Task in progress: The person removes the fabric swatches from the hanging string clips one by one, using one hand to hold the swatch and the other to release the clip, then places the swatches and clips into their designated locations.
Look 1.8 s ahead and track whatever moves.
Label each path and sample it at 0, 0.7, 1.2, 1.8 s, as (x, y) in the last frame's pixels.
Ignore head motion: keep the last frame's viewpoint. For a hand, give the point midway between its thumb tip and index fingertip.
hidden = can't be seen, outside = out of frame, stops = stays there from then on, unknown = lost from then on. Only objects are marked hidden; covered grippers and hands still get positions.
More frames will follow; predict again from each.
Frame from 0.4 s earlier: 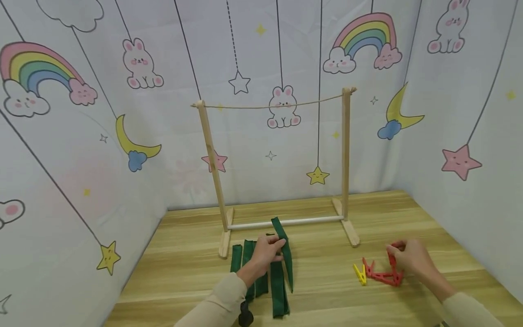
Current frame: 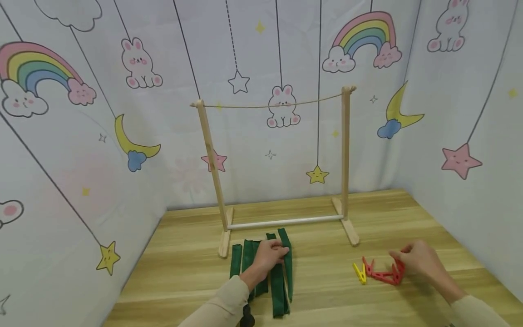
red clothespin: (400, 265) (409, 271) stops
right hand: (387, 253) (396, 261) stops

